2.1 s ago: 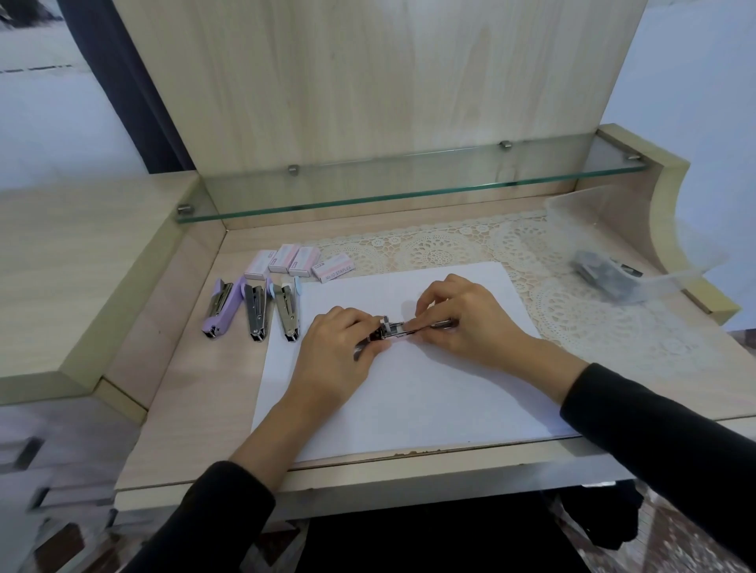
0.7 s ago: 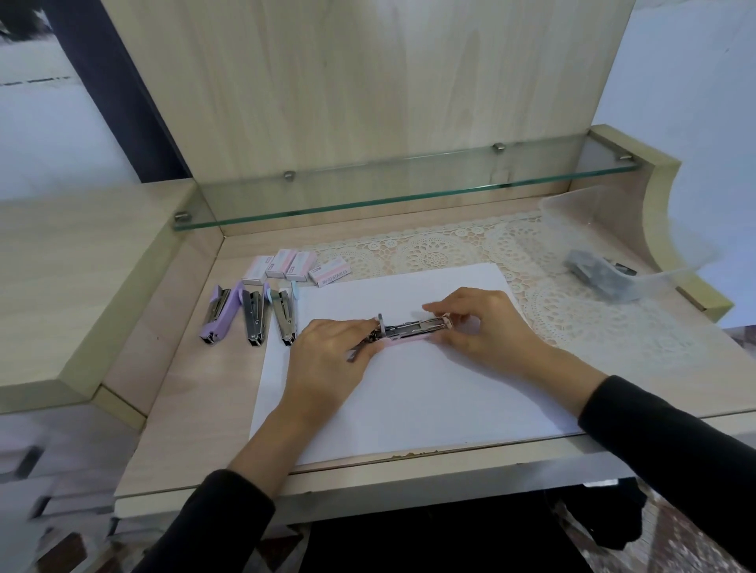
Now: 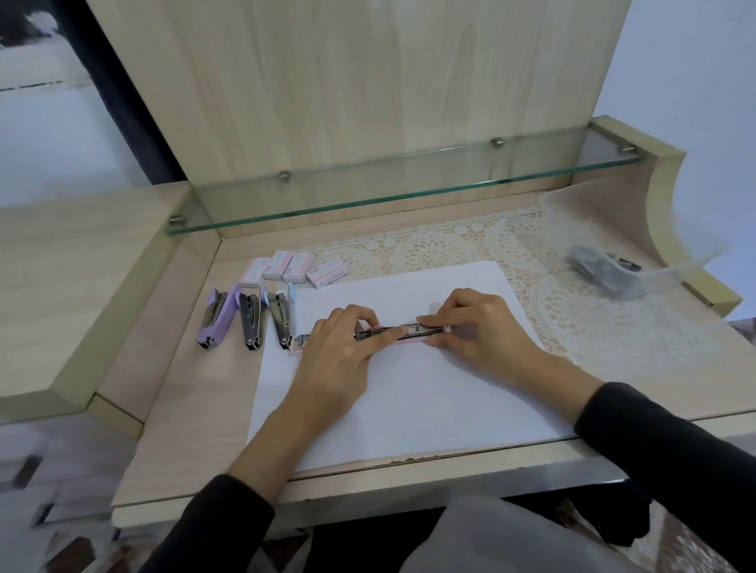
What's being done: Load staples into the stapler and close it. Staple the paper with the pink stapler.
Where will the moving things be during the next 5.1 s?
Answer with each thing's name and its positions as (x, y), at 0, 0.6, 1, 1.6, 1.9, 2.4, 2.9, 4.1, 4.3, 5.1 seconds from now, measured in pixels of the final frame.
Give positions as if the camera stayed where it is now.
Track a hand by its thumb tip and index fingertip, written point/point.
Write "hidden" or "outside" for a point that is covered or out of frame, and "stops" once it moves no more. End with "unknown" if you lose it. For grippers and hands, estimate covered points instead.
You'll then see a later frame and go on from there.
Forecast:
pink stapler: (380, 333) (376, 337) (375, 333) (383, 314) (376, 317) (394, 319) (455, 298) (576, 307) (566, 305) (578, 318)
white paper sheet: (402, 370) (402, 370) (402, 370) (402, 370) (402, 370) (402, 370) (402, 370) (424, 365) (425, 360) (401, 372)
left hand: (366, 340)/(399, 327) (342, 348)/(335, 317) (342, 320)/(339, 286) (399, 319)/(372, 282) (388, 316)/(378, 285) (405, 338)/(400, 294) (413, 331)/(408, 298) (475, 274)/(471, 256) (476, 261)/(469, 258) (415, 232)/(431, 222)
right hand: (427, 339)/(418, 320) (425, 333)/(415, 313) (420, 330)/(414, 310) (419, 308)/(404, 285) (414, 312)/(401, 293) (404, 322)/(391, 305) (455, 301)/(451, 297) (533, 304)/(527, 296) (523, 304)/(521, 287) (480, 302)/(459, 280)

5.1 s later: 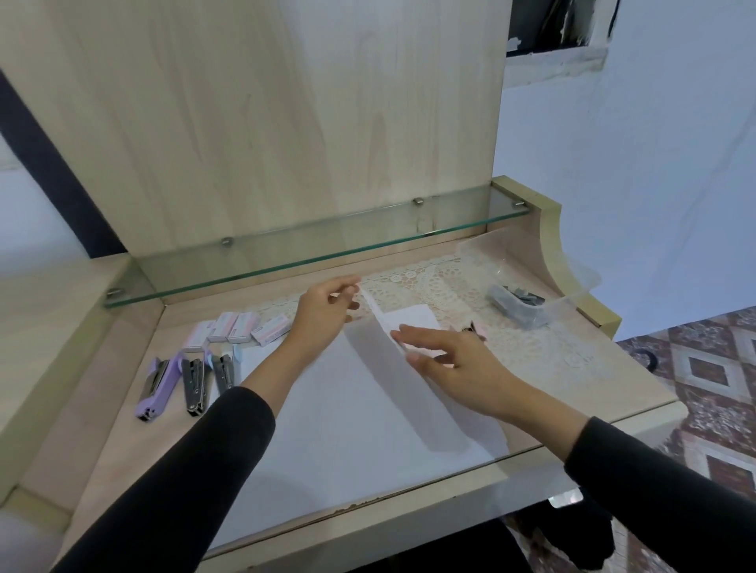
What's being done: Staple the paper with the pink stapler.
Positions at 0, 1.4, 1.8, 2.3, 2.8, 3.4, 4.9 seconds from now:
pink stapler: (475, 332) (475, 332) (475, 332) (475, 332) (475, 332) (475, 332) (443, 307)
left hand: (349, 286)/(364, 276) (407, 358)/(416, 332) (411, 361)/(415, 324) (427, 357)/(403, 318) (424, 354)/(406, 316) (430, 354)/(393, 303) (388, 308)/(392, 286)
right hand: (406, 345)/(388, 327) (436, 418)/(406, 374) (439, 417)/(407, 377) (451, 437)/(418, 388) (479, 471)/(431, 419) (473, 397)/(472, 399) (412, 292)/(421, 313)

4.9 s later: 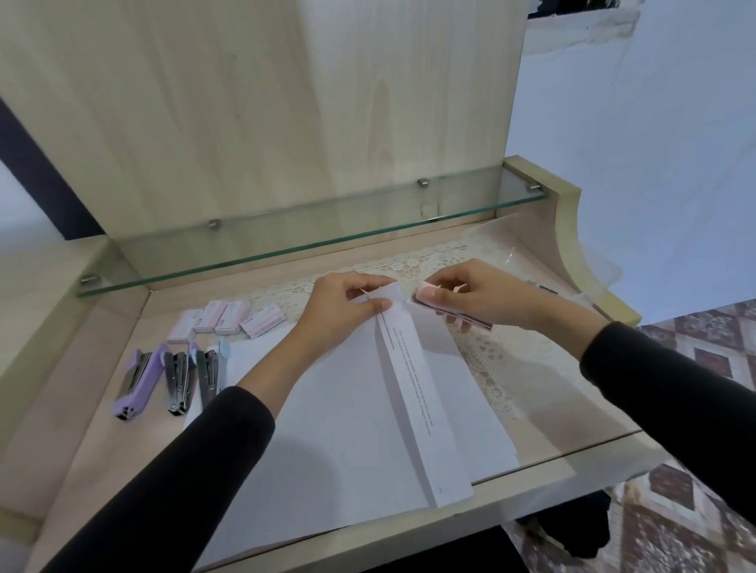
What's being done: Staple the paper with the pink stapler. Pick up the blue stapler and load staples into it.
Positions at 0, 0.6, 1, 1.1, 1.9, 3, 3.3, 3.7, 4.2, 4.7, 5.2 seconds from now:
pink stapler: (449, 304) (411, 296) (411, 302) (410, 301) (407, 303) (406, 306) (434, 289) (452, 305) (456, 309) (461, 313) (461, 313)
left hand: (388, 301)/(393, 277) (383, 305)/(381, 288) (375, 305)/(378, 289) (376, 305)/(378, 292) (374, 305)/(378, 292) (378, 310)/(381, 295) (375, 308)/(380, 291) (397, 311)/(388, 297) (410, 371)/(384, 316) (378, 357)/(364, 317) (221, 363)/(189, 408)
right hand: (414, 286)/(424, 308) (390, 300)/(392, 288) (386, 314)/(393, 294) (385, 312)/(390, 292) (382, 312)/(391, 302) (385, 313)/(408, 305) (415, 294)/(434, 298) (455, 304)/(465, 304) (418, 334)/(414, 295) (418, 393)/(402, 338) (394, 361)/(388, 350)

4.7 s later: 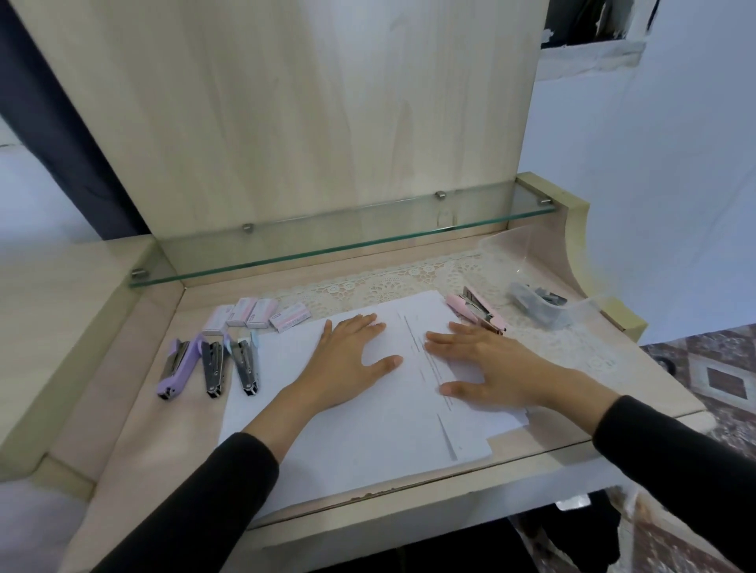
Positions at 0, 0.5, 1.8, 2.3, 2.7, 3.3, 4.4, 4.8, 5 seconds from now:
light blue stapler: (244, 363) (242, 368) (358, 354) (356, 357) (360, 354) (364, 359) (366, 379) (384, 379) (388, 378)
left hand: (398, 352)/(384, 316) (254, 352)/(225, 391) (364, 360)/(349, 337) (361, 342)/(360, 320) (361, 339)/(355, 327) (350, 338)/(348, 330) (362, 387)/(378, 361) (381, 370)/(416, 349) (384, 371)/(415, 350)
right hand: (434, 384)/(420, 335) (413, 355)/(406, 345) (362, 346)/(369, 342) (366, 342)/(359, 329) (366, 336)/(360, 327) (379, 337)/(372, 333) (414, 374)/(407, 360) stops

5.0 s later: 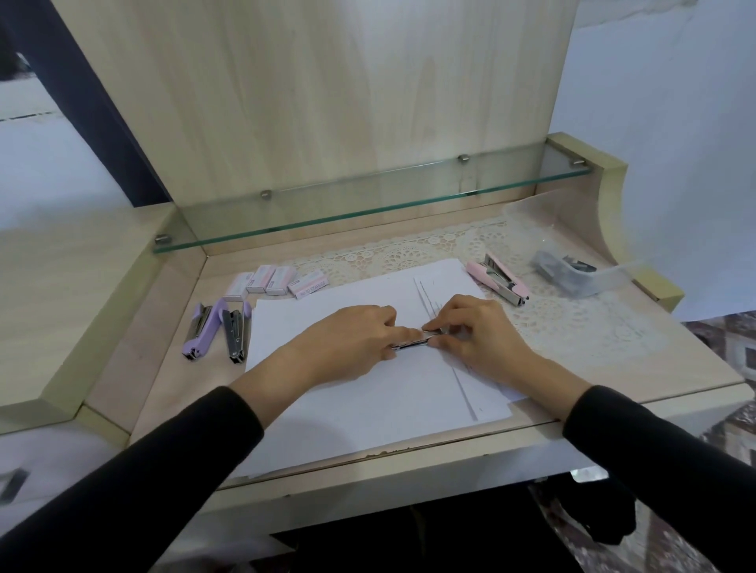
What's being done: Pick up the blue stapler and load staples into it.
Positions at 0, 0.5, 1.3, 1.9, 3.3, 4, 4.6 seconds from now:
light blue stapler: (405, 344) (399, 343) (389, 343) stops
left hand: (401, 336)/(433, 317) (408, 354)/(396, 336) (369, 352)/(364, 345) stops
right hand: (426, 341)/(423, 328) (427, 339)/(423, 327) (428, 339)/(417, 315) (408, 345)/(394, 339) (417, 322)/(426, 328) (592, 220)/(568, 219) (547, 231)/(536, 231)

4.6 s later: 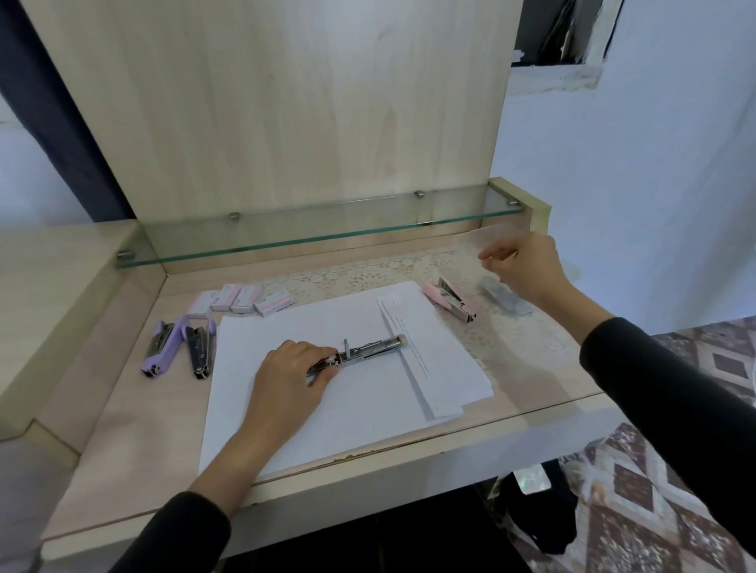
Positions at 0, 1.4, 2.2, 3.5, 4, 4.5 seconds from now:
small pink staple box: (274, 302) (280, 299) (337, 318) (324, 331) stops
left hand: (334, 369)/(331, 358) (275, 301)/(272, 289) (338, 324)/(336, 299) (328, 341)/(321, 318) stops
right hand: (489, 257)/(481, 258) (384, 349)/(373, 343) (354, 327)/(350, 290) (358, 324)/(350, 325) (342, 334)/(356, 330) (350, 326)/(354, 327)

